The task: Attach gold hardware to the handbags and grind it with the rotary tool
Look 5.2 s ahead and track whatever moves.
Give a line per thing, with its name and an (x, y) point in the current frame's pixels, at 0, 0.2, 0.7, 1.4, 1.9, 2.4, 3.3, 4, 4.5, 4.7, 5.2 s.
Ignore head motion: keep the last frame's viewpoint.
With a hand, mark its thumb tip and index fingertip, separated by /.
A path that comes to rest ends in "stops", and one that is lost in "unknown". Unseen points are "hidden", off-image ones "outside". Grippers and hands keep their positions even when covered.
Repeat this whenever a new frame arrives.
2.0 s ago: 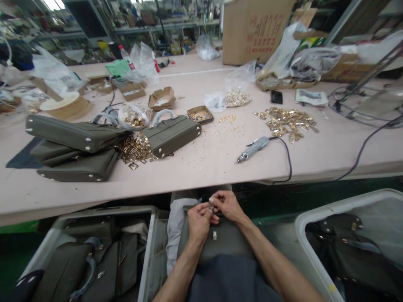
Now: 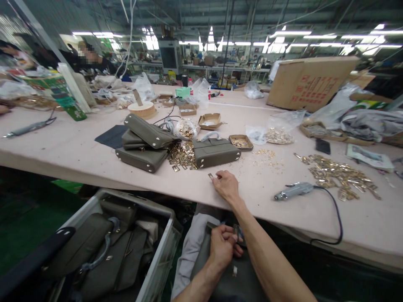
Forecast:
olive green handbag: (232, 275) (232, 275) (238, 270) (243, 274) (242, 273) (240, 274) (241, 274) (246, 278) (243, 276) (243, 276) (246, 278)
small gold clasp plate: (211, 176) (209, 176) (228, 201) (240, 227) (239, 232) (238, 231) (238, 235) (242, 233) hidden hidden hidden
left hand: (240, 234)/(234, 233) (240, 235)/(235, 234) (239, 232)/(238, 231) (244, 231)/(240, 230) (243, 234)/(243, 230) (242, 234)/(242, 228) (243, 237)/(241, 229) (246, 237)/(244, 229) (254, 238)/(249, 227) (254, 239)/(250, 228) (246, 235)/(247, 230)
right hand: (214, 178)/(216, 176) (213, 178)/(212, 175) (228, 203)/(225, 198) (246, 228)/(242, 221) (241, 224)/(239, 222) (242, 224)/(238, 222) (240, 226)/(236, 224) (244, 227)/(241, 226) (248, 224)/(242, 223) stops

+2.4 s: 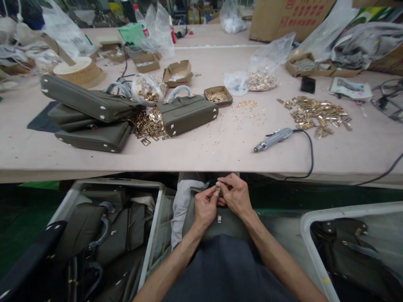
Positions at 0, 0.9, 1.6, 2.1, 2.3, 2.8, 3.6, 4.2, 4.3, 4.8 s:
olive green handbag: (220, 223) (222, 223) (226, 225) (223, 224) (223, 224) (226, 225) (226, 226) (227, 227) (228, 226) (225, 220)
left hand: (221, 191)/(222, 186) (222, 194)/(221, 187) (225, 194)/(223, 186) (232, 192)/(228, 183) (233, 192)/(229, 184) (225, 191)/(227, 186) (226, 193)/(227, 194) (220, 199)/(220, 201) (222, 199)/(222, 201) (222, 188)/(221, 188)
right hand: (221, 183)/(218, 181) (220, 185)/(216, 184) (222, 185)/(220, 184) (226, 181)/(221, 181) (226, 181)/(221, 181) (225, 182)/(220, 182) (224, 189)/(220, 187) (218, 198)/(215, 196) (221, 199)/(218, 197) (287, 151)/(288, 152)

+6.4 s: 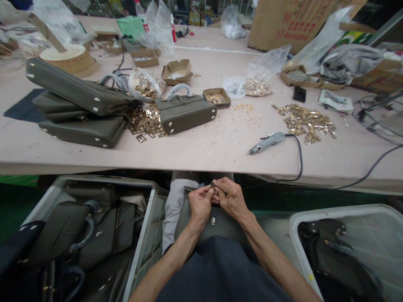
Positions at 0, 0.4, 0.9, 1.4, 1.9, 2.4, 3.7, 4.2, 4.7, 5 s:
gray corded rotary tool: (267, 143) (267, 143) (270, 141) (280, 141) (273, 142) hidden (264, 132) (264, 132) (271, 139) (255, 165)
right hand: (218, 187)/(211, 183) (218, 188)/(210, 186) (268, 142)/(283, 139) (268, 141)/(275, 140) (268, 137)/(274, 132) unknown

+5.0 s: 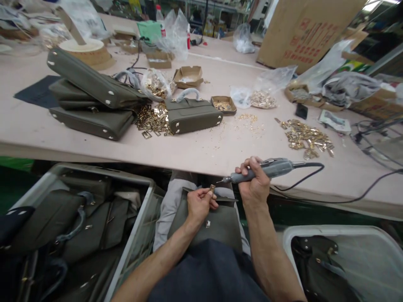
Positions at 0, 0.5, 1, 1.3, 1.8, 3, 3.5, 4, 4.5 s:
gray corded rotary tool: (259, 171) (248, 176) (241, 183) (231, 182) (226, 179) hidden (251, 139) stops
right hand: (253, 160)/(256, 161) (235, 168)/(239, 167) (219, 181)/(223, 177) (208, 185)/(211, 181) (204, 187)/(207, 183) unknown

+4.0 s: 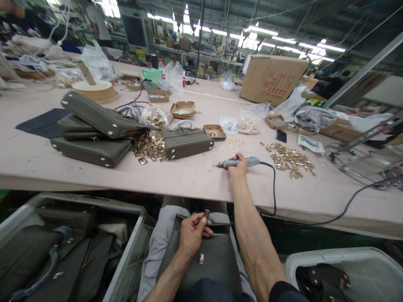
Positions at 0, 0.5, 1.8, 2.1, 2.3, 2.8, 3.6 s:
gray corded rotary tool: (240, 163) (239, 162) (238, 205) (236, 206) (233, 207) (214, 206) (229, 208)
right hand: (238, 153)/(241, 157) (238, 152)/(240, 157) (224, 200)/(228, 200) (219, 202)/(224, 200) (216, 203)/(221, 202) (192, 216)/(197, 210) (211, 224)/(214, 215)

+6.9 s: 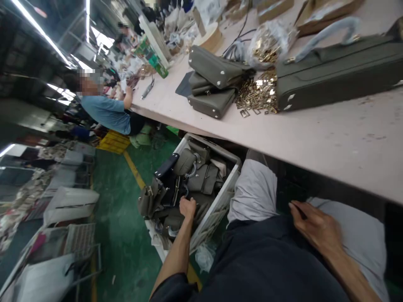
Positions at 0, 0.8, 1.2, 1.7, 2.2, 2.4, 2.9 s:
olive green handbag: (193, 210) (174, 220) (174, 220) hidden hidden hidden hidden
black handbag: (176, 190) (171, 194) (229, 203) (360, 296) (394, 296) outside outside
left hand: (191, 197)/(187, 197) (163, 189)/(161, 194) (215, 193)/(210, 212) (348, 217)/(327, 208) (382, 209)/outside outside outside
right hand: (292, 208)/(291, 203) (276, 203)/(278, 198) (246, 226)/(247, 196) (397, 284)/(384, 259) outside outside outside

